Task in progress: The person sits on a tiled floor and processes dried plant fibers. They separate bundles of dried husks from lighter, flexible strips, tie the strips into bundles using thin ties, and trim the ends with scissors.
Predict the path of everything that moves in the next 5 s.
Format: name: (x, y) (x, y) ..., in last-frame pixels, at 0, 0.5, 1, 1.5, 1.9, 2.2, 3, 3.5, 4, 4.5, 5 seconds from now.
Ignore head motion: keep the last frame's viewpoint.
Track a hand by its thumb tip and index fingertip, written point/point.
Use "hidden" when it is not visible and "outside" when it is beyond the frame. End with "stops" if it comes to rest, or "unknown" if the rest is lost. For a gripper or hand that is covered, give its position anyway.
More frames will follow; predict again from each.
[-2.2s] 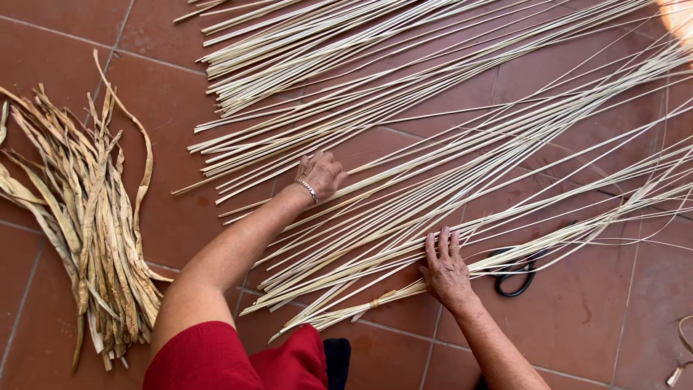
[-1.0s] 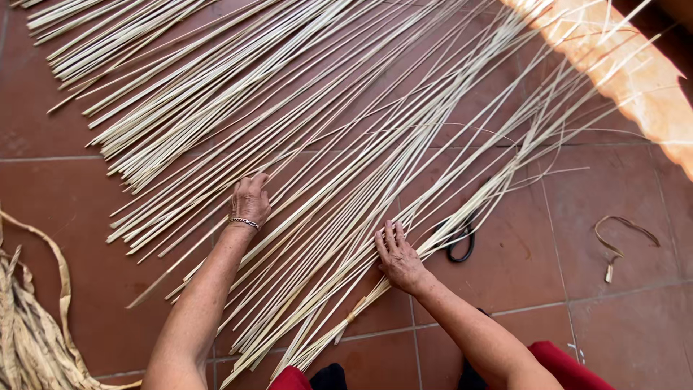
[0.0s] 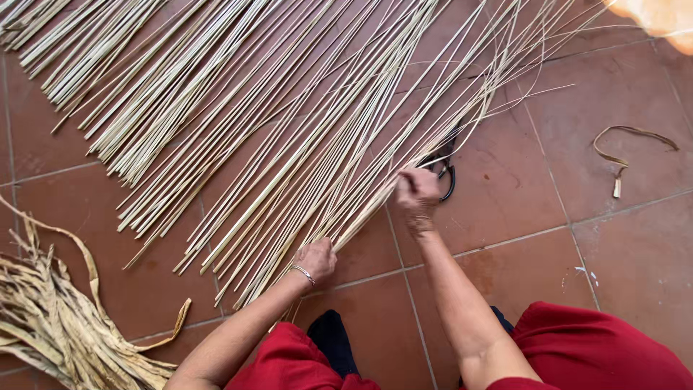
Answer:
black scissors: (445, 163) (443, 178) (516, 189) (448, 149) (436, 154) (427, 129) (417, 133) (362, 161) (324, 197) (325, 199) (320, 210)
bundle of tan dried husks: (65, 330) (65, 330) (65, 330) (65, 330) (65, 330) (65, 330) (115, 288) (167, 223) (204, 195) (195, 196) (295, 188)
tied bundle of pale strips: (395, 182) (415, 183) (428, 194) (391, 195) stops
left hand: (331, 254)/(325, 251) (347, 249)/(345, 243) (369, 258)/(367, 243) (336, 233)/(330, 216) (150, 286)/(75, 318) (145, 298)/(60, 346) (154, 309)/(133, 322) (197, 246)/(184, 249) (217, 226)/(193, 225) (197, 224)/(185, 222) (294, 219)/(287, 211)
right hand: (397, 182)/(399, 175) (432, 202)/(452, 185) (532, 169)/(517, 184) (434, 160)/(442, 152) (410, 151)/(416, 142) (401, 151)/(407, 141) (395, 157)/(402, 146) (347, 176)/(349, 162) (307, 205)/(313, 198) (310, 215)/(316, 206) (301, 215)/(306, 205)

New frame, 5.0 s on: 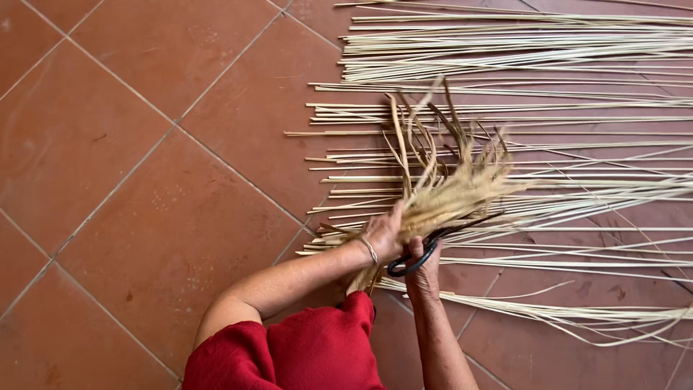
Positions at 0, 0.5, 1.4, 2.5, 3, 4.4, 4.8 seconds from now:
black scissors: (431, 243) (444, 255) (440, 256) (429, 260) (428, 257) (434, 263) (437, 264)
bundle of tan dried husks: (433, 206) (441, 221) (440, 211) (431, 226) stops
left hand: (404, 224)/(403, 208) (406, 238)/(406, 224) (357, 5)/(351, 6) (397, 239)/(391, 236) (390, 251)/(388, 240) (377, 235)/(381, 239) (379, 234)/(381, 239)
right hand: (418, 235)/(425, 226) (417, 250)/(416, 245) (416, 259)/(411, 246) (421, 245)/(409, 238) (427, 247)/(407, 235) (422, 258)/(411, 249) (426, 256)/(415, 248)

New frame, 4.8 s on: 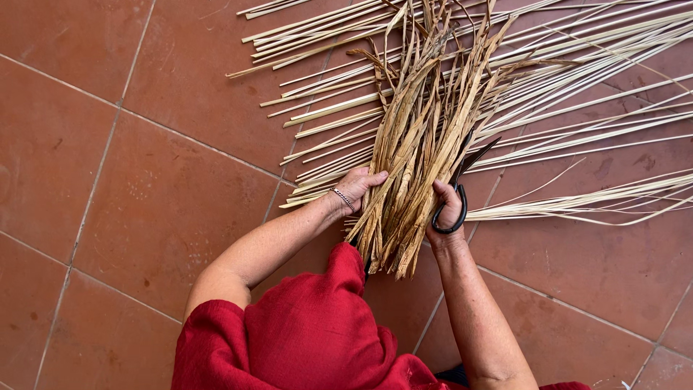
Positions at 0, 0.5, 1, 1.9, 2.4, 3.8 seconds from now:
black scissors: (454, 184) (437, 175) (421, 172) (430, 167) (440, 168) (459, 192)
bundle of tan dried husks: (422, 146) (416, 148) (409, 141) (413, 138) (392, 134) (270, 93)
left hand: (385, 174)/(390, 177) (412, 213)/(392, 165) (400, 203)/(388, 173) (405, 209)/(387, 160) (386, 193)/(386, 174) (287, 113)/(295, 120)
right hand: (439, 181)/(426, 175) (440, 170)/(413, 170) (425, 174)/(407, 183) (430, 166)/(401, 165) (440, 165)/(425, 162) (444, 191)/(447, 182)

